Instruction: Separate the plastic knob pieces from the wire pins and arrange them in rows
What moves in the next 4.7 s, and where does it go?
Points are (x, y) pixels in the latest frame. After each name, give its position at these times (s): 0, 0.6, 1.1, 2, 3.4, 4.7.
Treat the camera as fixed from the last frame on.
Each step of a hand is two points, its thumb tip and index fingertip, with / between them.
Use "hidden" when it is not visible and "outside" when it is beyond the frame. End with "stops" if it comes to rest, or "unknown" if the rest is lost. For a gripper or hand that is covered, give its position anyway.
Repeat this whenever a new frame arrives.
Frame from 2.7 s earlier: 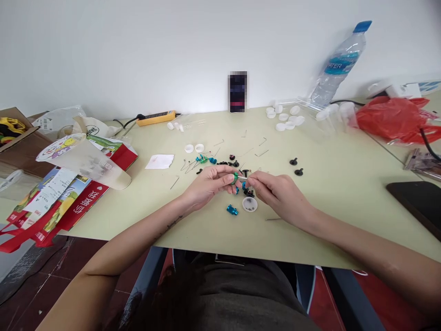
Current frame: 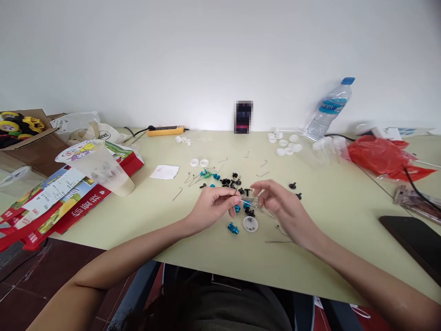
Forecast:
L-shaped metal hex key: (248, 201) (251, 203) (249, 203) (257, 202) hidden hidden
left hand: (241, 202)/(244, 209) (238, 206)/(243, 208) (241, 200)/(243, 205) (255, 211)/(252, 219) (247, 200)/(245, 208) (248, 207)/(248, 211)
right hand: (262, 198)/(249, 204) (260, 195)/(248, 217) (262, 197)/(246, 202) (268, 203)/(264, 207) (256, 211)/(250, 207) unknown

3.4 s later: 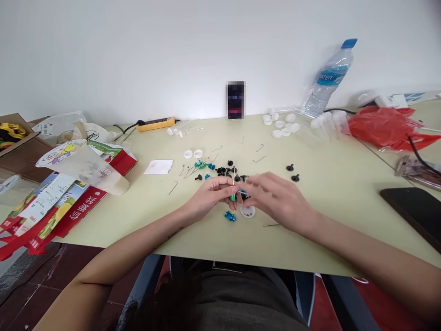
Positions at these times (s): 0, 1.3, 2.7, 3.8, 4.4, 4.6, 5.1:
green knob piece: (233, 197) hidden (194, 183) stops
green knob piece: (202, 165) (202, 165) (205, 150) (227, 188) (233, 188) (234, 188) (236, 209)
L-shaped metal hex key: hidden hidden (250, 175) (263, 165) (240, 190) (243, 189) (242, 187)
bent metal wire pin: hidden hidden hidden (227, 173) (222, 183) (222, 184) hidden
left hand: (240, 187)/(240, 195) (243, 193)/(245, 197) (206, 153)/(205, 140) (235, 190)/(232, 188) (238, 194)/(235, 184) (239, 196)/(238, 185) (244, 201)/(244, 210)

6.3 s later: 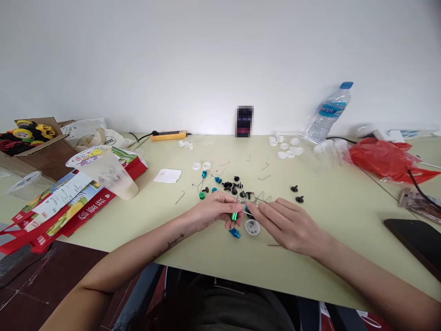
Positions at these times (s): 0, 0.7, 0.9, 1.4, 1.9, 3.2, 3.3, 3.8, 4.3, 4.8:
green knob piece: (234, 216) (241, 219) (237, 212) (236, 211) (236, 207) (235, 212) (236, 214) (239, 221) (239, 220) hidden
L-shaped metal hex key: (247, 213) (247, 208) (247, 206) (248, 203) hidden (249, 209) (249, 202) (249, 206) (248, 209) (248, 213)
bent metal wire pin: (238, 197) (242, 197) (238, 189) (237, 188) (236, 187) hidden hidden (241, 200) (240, 197) (235, 203)
left hand: (245, 205)/(242, 220) (249, 209)/(249, 223) (246, 202)/(246, 216) (246, 201)/(244, 213) (241, 196)/(246, 209) (244, 204)/(242, 217) (240, 205)/(241, 210) (249, 209)/(247, 225) (247, 211)/(245, 224) (245, 214)/(244, 220)
right hand: (262, 215)/(249, 212) (262, 221)/(251, 222) (263, 216)/(251, 200) (260, 209)/(256, 215) (267, 209)/(257, 209) (261, 213)/(248, 208) (261, 203)/(249, 214) (261, 221)/(248, 214) (258, 218)/(253, 224) (257, 211)/(256, 226)

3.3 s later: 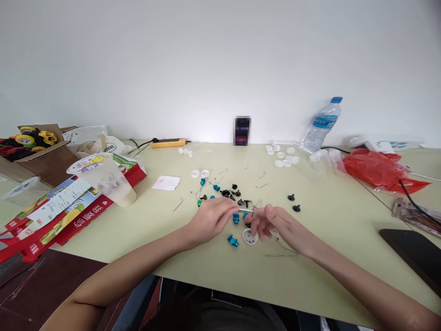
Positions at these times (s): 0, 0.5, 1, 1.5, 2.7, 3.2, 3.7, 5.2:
blue knob piece: (216, 188) (216, 188) (216, 188) (216, 188) (216, 188) (216, 188) hidden (241, 206)
L-shaped metal hex key: (246, 211) (246, 214) (245, 218) (245, 221) hidden hidden hidden (248, 209)
left hand: (237, 213)/(238, 219) (246, 218)/(244, 234) (244, 219)/(242, 233) (242, 223)/(241, 228) (244, 221)/(244, 226) (218, 179)/(214, 187) (220, 185)/(213, 192) (244, 207)/(243, 220)
right hand: (257, 211)/(246, 223) (258, 229)/(245, 223) (255, 227)/(250, 233) (254, 219)/(253, 235) (265, 213)/(260, 222) (263, 210)/(260, 218) unknown

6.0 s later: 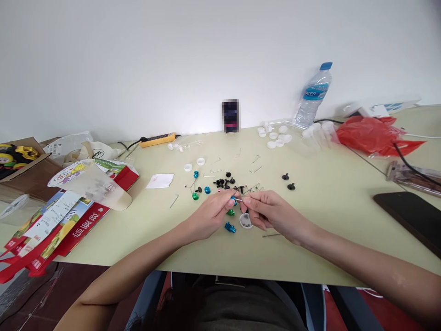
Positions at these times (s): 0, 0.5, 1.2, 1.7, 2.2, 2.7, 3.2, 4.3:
blue knob piece: (233, 199) (229, 209) (227, 210) (226, 211) (222, 204) hidden hidden hidden
bent metal wire pin: hidden hidden hidden (231, 193) (226, 185) (237, 181) (233, 178) (229, 183)
left hand: (238, 199)/(242, 211) (238, 196)/(231, 214) (233, 194)/(225, 206) (238, 196)/(229, 212) (234, 190)/(225, 205) (234, 195)/(228, 206) (234, 193)/(227, 205) (236, 191)/(228, 205)
right hand: (245, 196)/(246, 213) (251, 205)/(244, 205) (253, 185)/(248, 205) (252, 216)/(246, 214) (253, 199)/(240, 200) (245, 193)/(253, 210) (248, 187)/(253, 213) (246, 205)/(251, 213)

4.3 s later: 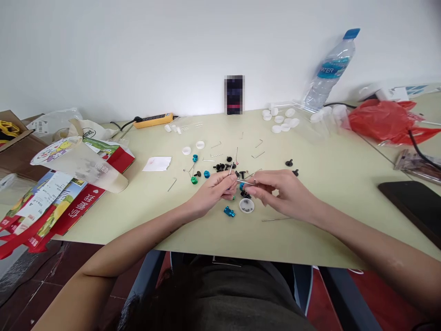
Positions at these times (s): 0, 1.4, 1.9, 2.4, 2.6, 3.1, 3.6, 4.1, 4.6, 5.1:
blue knob piece: (195, 158) (195, 158) (195, 158) (198, 151) (200, 147) (233, 181) (234, 181) (234, 179) (234, 180) (232, 186)
left hand: (239, 175)/(229, 190) (222, 171)/(221, 175) (184, 156)/(197, 153) (181, 151)/(187, 154) (198, 146)/(201, 145) (235, 178)/(239, 177) (239, 181)/(236, 179) (238, 180)/(239, 179) (241, 183)/(241, 182) (236, 179)/(238, 187)
right hand: (249, 190)/(254, 199) (261, 170)/(266, 183) (256, 175)/(262, 188) (256, 173)/(265, 186) (258, 168)/(267, 184) (253, 174)/(258, 194) (251, 171)/(258, 192) (251, 172)/(256, 193) (250, 174)/(257, 193) (251, 184)/(247, 191)

